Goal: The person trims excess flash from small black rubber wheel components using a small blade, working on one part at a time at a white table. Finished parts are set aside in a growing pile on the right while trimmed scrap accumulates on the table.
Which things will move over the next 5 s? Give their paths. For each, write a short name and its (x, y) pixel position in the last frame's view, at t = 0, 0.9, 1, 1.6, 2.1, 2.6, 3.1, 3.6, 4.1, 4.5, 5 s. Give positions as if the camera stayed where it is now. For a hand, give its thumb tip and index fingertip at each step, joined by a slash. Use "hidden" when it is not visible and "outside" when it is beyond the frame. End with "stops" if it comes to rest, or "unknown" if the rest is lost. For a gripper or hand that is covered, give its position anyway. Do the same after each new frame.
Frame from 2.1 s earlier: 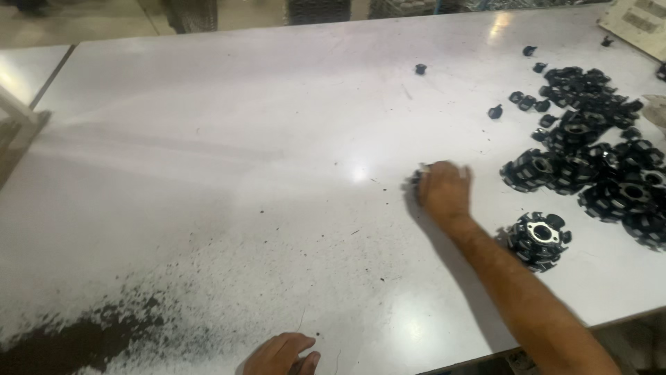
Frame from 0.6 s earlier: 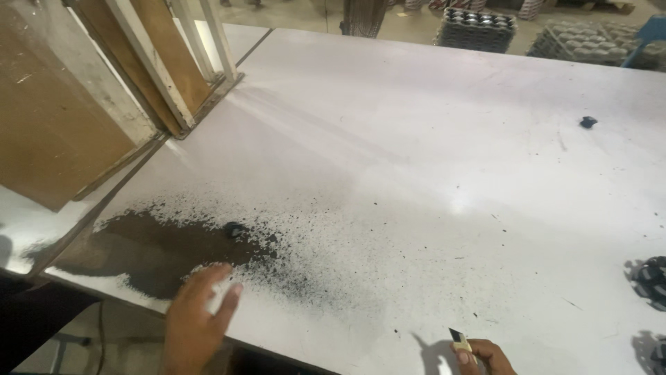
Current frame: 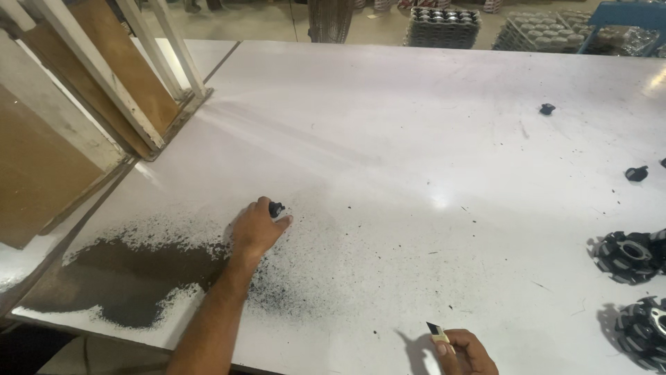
small blade with cream handle: (439, 337) (392, 333) (388, 337) (405, 352) outside outside outside outside (402, 349) (400, 360) (399, 362)
small black rubber component: (276, 209) (376, 351) (375, 353) (387, 363) (387, 364) (387, 363) (385, 363) (386, 365) (389, 363) (390, 370) (392, 372)
left hand: (296, 216)/(273, 206) (363, 361)/(368, 337) (362, 365)/(367, 333) outside/(371, 370) outside/(375, 374) outside outside outside (372, 368)/(388, 350) outside/(374, 372) outside
right hand: (436, 327)/(436, 328) outside/(387, 341) (374, 373)/(385, 345) outside/(399, 361) outside outside outside outside outside/(400, 357) outside/(395, 368) outside/(392, 372)

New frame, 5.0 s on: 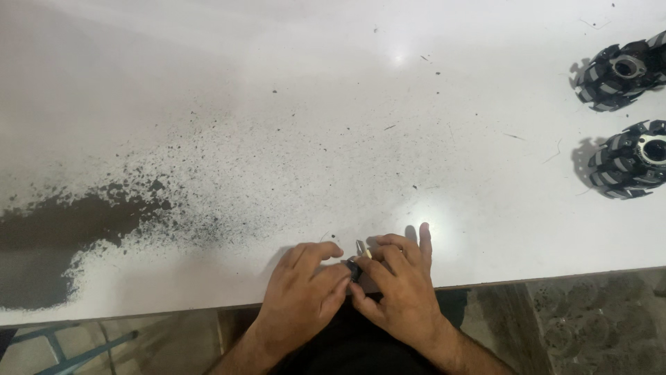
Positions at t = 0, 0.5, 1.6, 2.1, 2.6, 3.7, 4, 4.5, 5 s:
small blade with cream handle: (363, 250) (376, 255) (447, 216) (378, 264) (301, 317) (379, 231) (385, 226) (386, 227) (374, 229)
small black rubber component: (353, 270) (353, 270) (543, 91) outside stops
small black rubber component: hidden hidden hidden hidden hidden hidden (58, 213) (58, 213) (319, 239)
left hand: (344, 283)/(343, 272) (342, 277)/(335, 272) (295, 340)/(291, 335) (219, 342)/(216, 337) (225, 306)/(230, 292) (311, 252)/(291, 265) (307, 255)/(289, 261) (233, 184)/(189, 141) (341, 225)/(330, 232)
right hand: (352, 290)/(357, 262) (365, 283)/(370, 265) (447, 226)/(457, 214) (274, 361)/(259, 345) (300, 326)/(302, 315) (380, 235)/(382, 231) (386, 228)/(391, 228) (388, 231)/(393, 230) (386, 251)/(376, 240)

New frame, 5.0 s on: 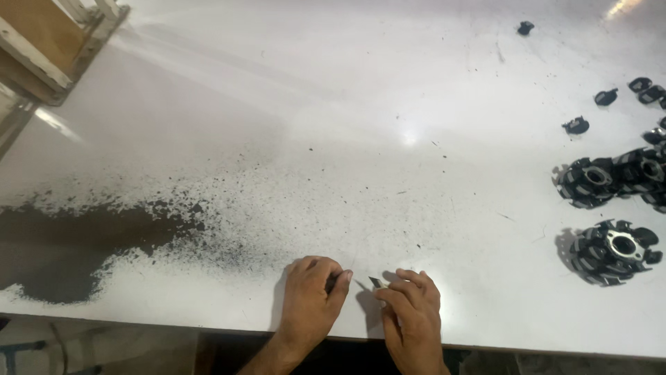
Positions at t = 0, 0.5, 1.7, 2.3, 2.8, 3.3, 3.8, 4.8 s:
small blade with cream handle: (379, 284) (365, 273) (366, 327) (364, 329) (366, 331) (358, 321) (373, 286) (370, 299)
small black rubber component: (333, 280) (348, 290) (357, 296) (359, 297) (359, 296) (356, 298) (361, 297) (367, 311)
left hand: (351, 274)/(340, 279) (340, 272)/(336, 272) (345, 317)/(344, 305) (350, 321)/(348, 315) (345, 314)/(343, 308) (345, 318)/(347, 311) (346, 297)/(355, 289) (340, 325)/(346, 319)
right hand: (387, 307)/(380, 295) (355, 306)/(357, 281) (361, 333)/(371, 321) (357, 330)/(364, 319) (360, 333)/(366, 327) (360, 330)/(359, 325) (356, 319)/(367, 295) (353, 336)/(362, 313)

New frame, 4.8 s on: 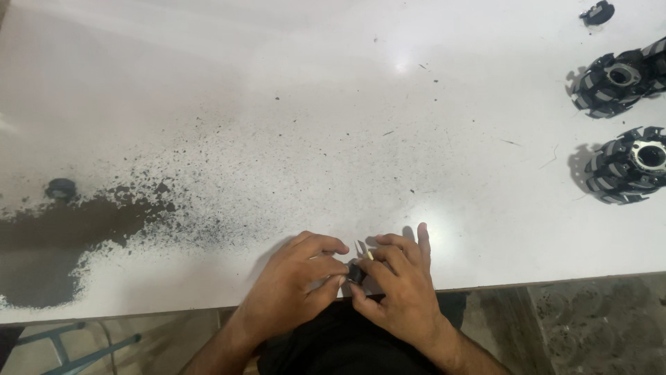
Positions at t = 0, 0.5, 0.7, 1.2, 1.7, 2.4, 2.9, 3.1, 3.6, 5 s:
small blade with cream handle: (365, 251) (368, 250) (369, 250) (362, 251) (378, 274) (365, 285) (466, 201) (430, 215) (365, 245) (368, 297)
small black rubber component: (356, 273) (358, 269) (360, 269) (353, 274) (352, 269) (350, 269) (511, 89) (569, 18) (569, 18) hidden
small black rubber component: (61, 190) (61, 190) (61, 190) (61, 190) (61, 190) (61, 190) (61, 190) (100, 159) (329, 268) (348, 271)
left hand: (336, 283)/(341, 276) (336, 288)/(333, 267) (337, 278)/(339, 264) (335, 272)/(333, 266) (340, 282)/(331, 277) (347, 282)/(340, 277) (148, 184)/(98, 171) (139, 162)/(106, 128) (357, 266)/(345, 265) (345, 289)/(342, 282)
right hand: (352, 290)/(358, 266) (353, 284)/(364, 263) (354, 283)/(365, 262) (351, 290)/(356, 265) (366, 291)/(367, 280) (369, 297)/(369, 290) (467, 204)/(475, 203) (431, 224)/(437, 213) (354, 284)/(360, 255) (362, 296)/(367, 290)

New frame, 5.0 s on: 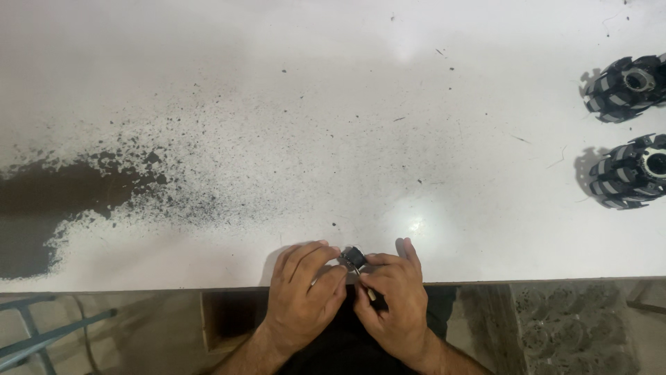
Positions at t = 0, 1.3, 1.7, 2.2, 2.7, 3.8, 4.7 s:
small blade with cream handle: (365, 285) (363, 288) (389, 238) (370, 235) (370, 238) (363, 285) (472, 204)
small black rubber component: (353, 258) (354, 259) (356, 257) (361, 259) (362, 260) (359, 260) (519, 108)
left hand: (342, 276)/(341, 269) (340, 276)/(342, 265) (342, 253)/(340, 246) (343, 267)/(340, 259) (338, 266)/(335, 261) (345, 267)/(336, 265) (192, 160)/(151, 121)
right hand: (358, 284)/(365, 278) (357, 286)/(358, 282) (366, 276)/(378, 250) (350, 273)/(364, 249) (348, 275)/(362, 253) (363, 291)/(369, 281) (473, 211)/(482, 207)

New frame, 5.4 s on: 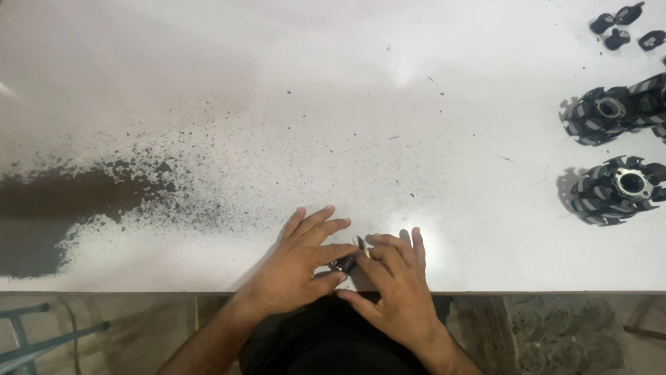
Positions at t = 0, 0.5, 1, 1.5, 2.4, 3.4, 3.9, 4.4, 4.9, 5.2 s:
small blade with cream handle: (364, 248) (373, 250) (382, 253) (362, 287) (364, 290) (355, 279) (374, 237) (368, 246) (366, 248) (362, 291)
left hand: (341, 279)/(354, 250) (343, 279)/(333, 253) (342, 287)/(334, 275) (339, 278)/(338, 269) (349, 280)/(346, 273) (340, 274)/(342, 266) (348, 264)/(344, 246) (342, 273)/(342, 266) (332, 273)/(328, 268) (341, 278)/(332, 276)
right hand: (349, 292)/(358, 259) (358, 279)/(369, 261) (366, 279)/(374, 263) (356, 289)/(362, 279) (355, 291)/(361, 280) (355, 287)/(356, 281) (355, 278)/(369, 248) (351, 280)/(360, 256) (353, 282)/(360, 259) (360, 295)/(365, 285)

